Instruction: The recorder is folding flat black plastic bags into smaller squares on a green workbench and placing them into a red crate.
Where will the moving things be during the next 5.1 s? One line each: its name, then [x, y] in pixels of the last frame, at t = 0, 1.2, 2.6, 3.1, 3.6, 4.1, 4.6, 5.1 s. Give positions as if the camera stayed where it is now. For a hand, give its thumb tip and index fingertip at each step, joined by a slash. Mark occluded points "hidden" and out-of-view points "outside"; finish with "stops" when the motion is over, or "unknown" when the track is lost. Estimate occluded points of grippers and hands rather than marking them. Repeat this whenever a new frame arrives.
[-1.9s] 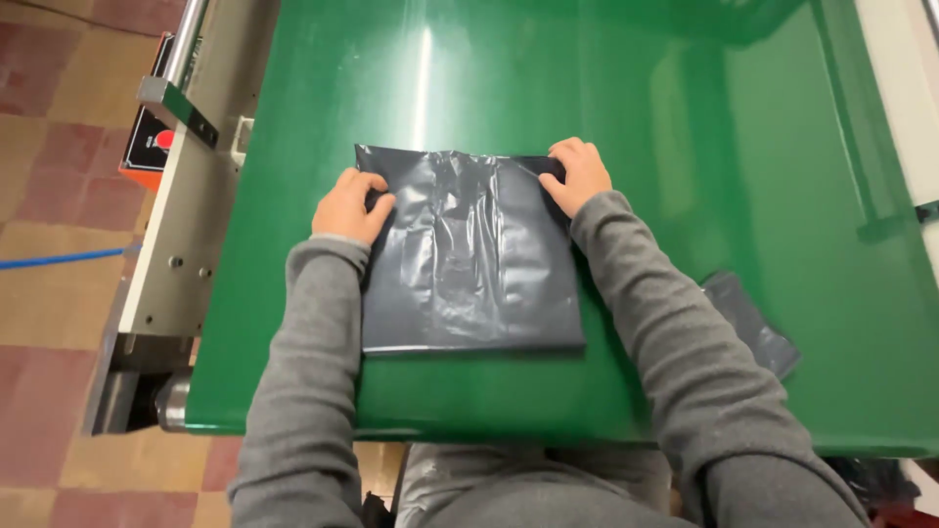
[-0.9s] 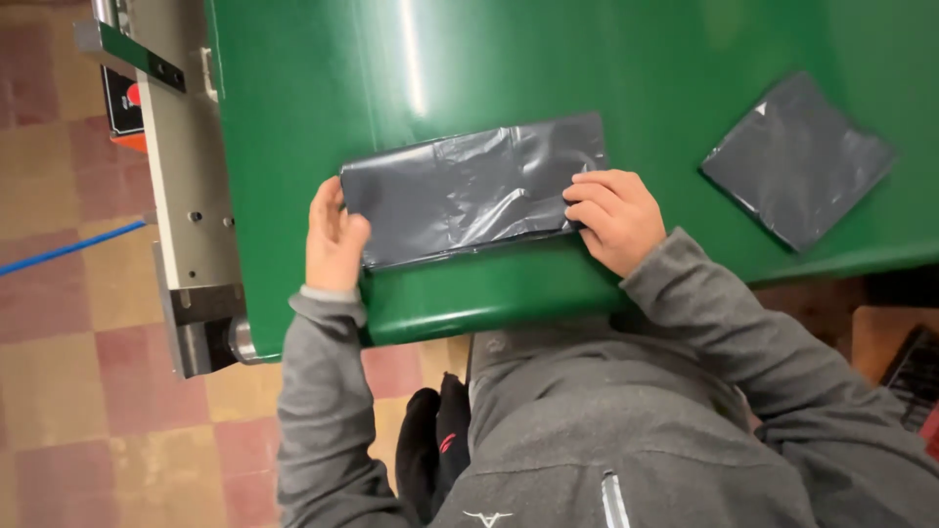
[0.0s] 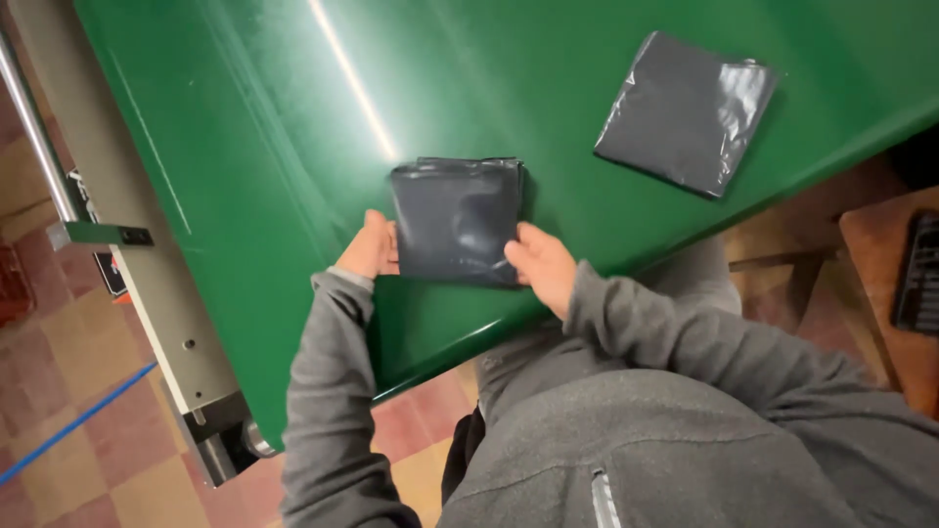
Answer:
black plastic bag: [458, 220] [720, 160] outside outside hidden hidden hidden hidden
black plastic bag: [687, 113] [770, 165] outside outside hidden hidden hidden hidden
black plastic bag: hidden hidden hidden hidden [696, 56] [695, 204] [662, 225] [615, 170]
left hand: [403, 222]/[420, 240] [680, 143]/[655, 142] unknown
right hand: [506, 250]/[501, 234] [754, 164]/[819, 125] outside outside outside [807, 350]/[792, 289] [870, 239]/[872, 218] [687, 51]/[695, 34]

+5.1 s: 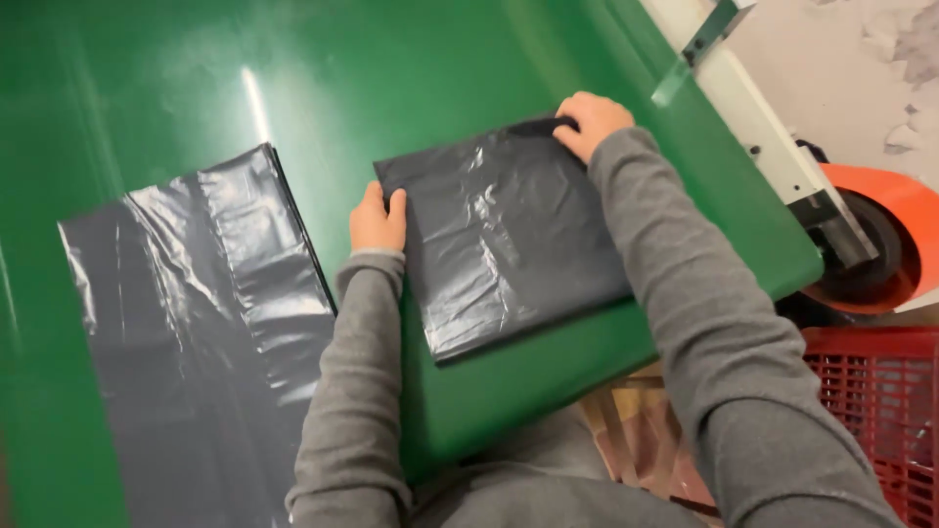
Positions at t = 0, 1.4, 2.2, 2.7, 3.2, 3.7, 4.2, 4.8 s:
black plastic bag: [502, 235] [546, 266] [541, 299] [560, 274] [562, 283] stops
black plastic bag: [205, 345] [205, 345] [205, 345] [205, 345] [205, 345] [173, 484] [262, 286] [261, 287]
left hand: [402, 190]/[386, 195] [497, 363]/[483, 330] [506, 305]/[491, 313] [494, 297]/[481, 291] outside outside [124, 270]/[114, 263] [123, 272]/[131, 246]
right hand: [555, 135]/[560, 121] [639, 309]/[632, 297] [593, 346]/[572, 326] [504, 338]/[496, 302] [440, 441]/[410, 385] [379, 527]/[363, 512] [314, 198]/[321, 182] [306, 199]/[299, 183]

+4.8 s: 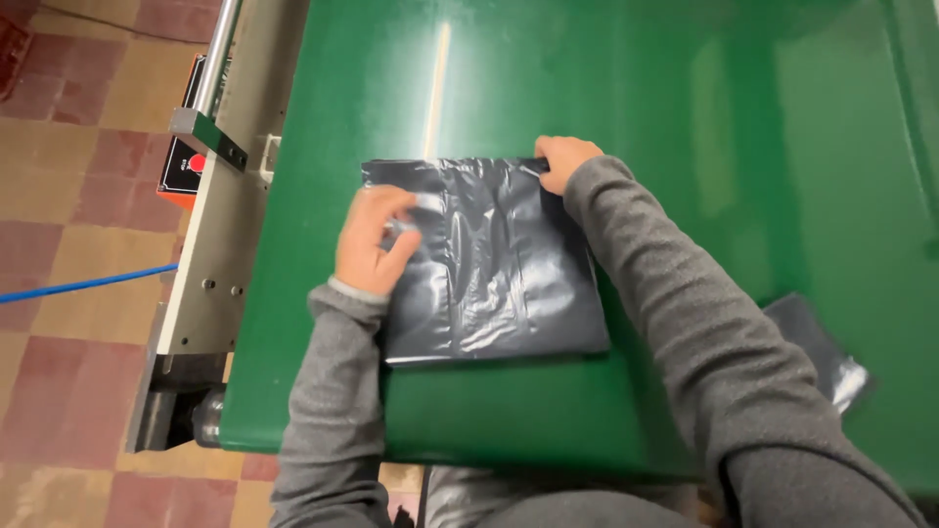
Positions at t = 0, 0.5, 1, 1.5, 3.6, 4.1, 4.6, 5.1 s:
black plastic bag: [819, 352] [819, 352] [819, 352] [819, 352] outside outside hidden hidden
black plastic bag: [487, 258] [513, 262] [534, 306] [550, 290] outside outside hidden hidden
left hand: [402, 223]/[408, 195] [355, 237]/[403, 223] [470, 397]/[459, 394] [492, 272]/[481, 289] unknown
right hand: [544, 176]/[540, 156] [608, 305]/[598, 301] [532, 393]/[516, 369] [600, 332]/[578, 320] outside outside unknown

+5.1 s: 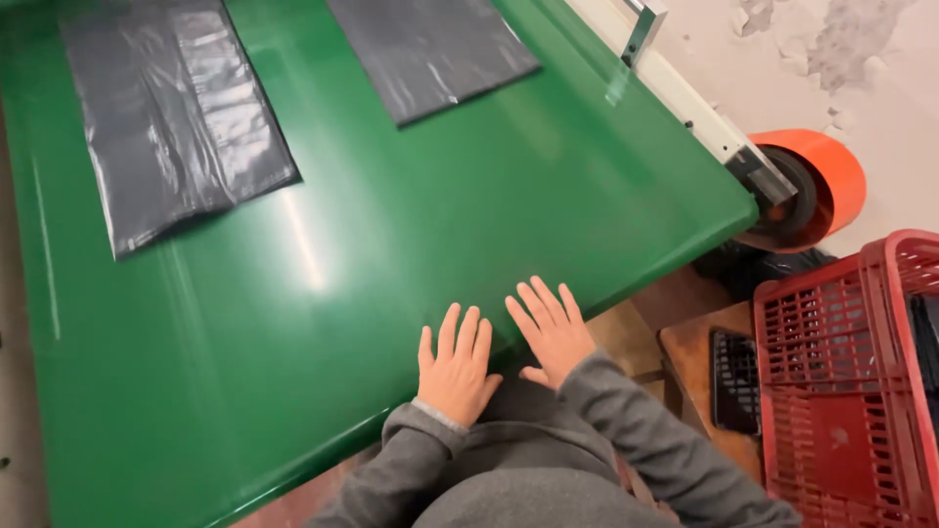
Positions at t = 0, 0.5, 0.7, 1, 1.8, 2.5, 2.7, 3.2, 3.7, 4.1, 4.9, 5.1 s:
black plastic bag: [433, 44] [433, 44] [479, 215] [467, 252] [473, 258] [513, 254] [512, 263] [530, 289] [532, 293] [548, 266] [538, 238] [538, 238]
black plastic bag: [176, 110] [176, 110] [176, 110] [176, 110] [176, 110] [176, 110] [176, 110] [176, 110] [176, 110] [176, 110] [160, 377] [132, 424]
left hand: [498, 382]/[486, 323] [511, 368]/[499, 319] [501, 372]/[497, 368] [426, 389]/[420, 378] [370, 213]/[349, 203] [438, 311]/[439, 262] [441, 339]/[431, 297] [514, 373]/[506, 365] [500, 275]/[476, 277] [482, 276]/[466, 268] outside outside
right hand: [524, 376]/[511, 301] [563, 339]/[560, 275] [627, 323]/[610, 286] [641, 304]/[625, 286] [492, 171]/[491, 145] [602, 273]/[592, 262] [605, 286]/[597, 276] [520, 379]/[503, 347] [581, 321]/[565, 307] [488, 309]/[477, 258] [306, 504]/[274, 502] [311, 473]/[288, 463]

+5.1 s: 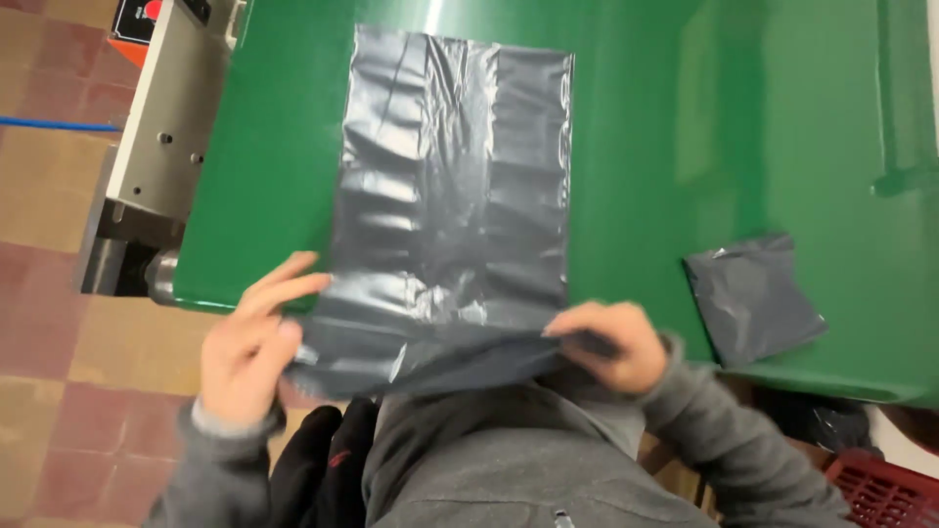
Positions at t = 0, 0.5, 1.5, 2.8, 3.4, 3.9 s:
black plastic bag: [452, 217] [475, 182] [492, 141] [513, 192] [540, 228] [745, 263]
left hand: [293, 308]/[311, 319] [403, 128]/[394, 116] [327, 91]/[399, 111] [424, 262]/[420, 254] [483, 212]/[469, 222] [687, 246]/[690, 227]
right hand: [567, 341]/[558, 321] [555, 120]/[567, 103] [585, 76]/[585, 70] [549, 268]/[536, 235] [566, 259]/[550, 244] [732, 294]/[771, 278]

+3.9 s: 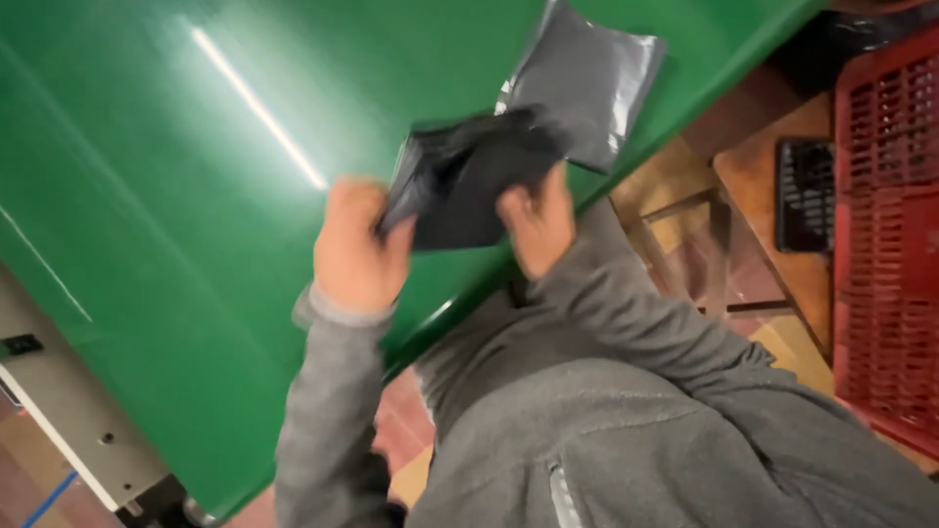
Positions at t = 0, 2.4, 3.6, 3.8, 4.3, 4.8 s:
black plastic bag: hidden outside [531, 103] [517, 81] [502, 112] [500, 84]
left hand: [405, 209]/[384, 198] [670, 285]/[667, 232] [467, 207]/[459, 205] [377, 44]/[368, 51] [377, 66]/[358, 68] [494, 157]/[464, 96]
right hand: [504, 196]/[526, 154] outside [699, 60]/[691, 41] outside outside outside

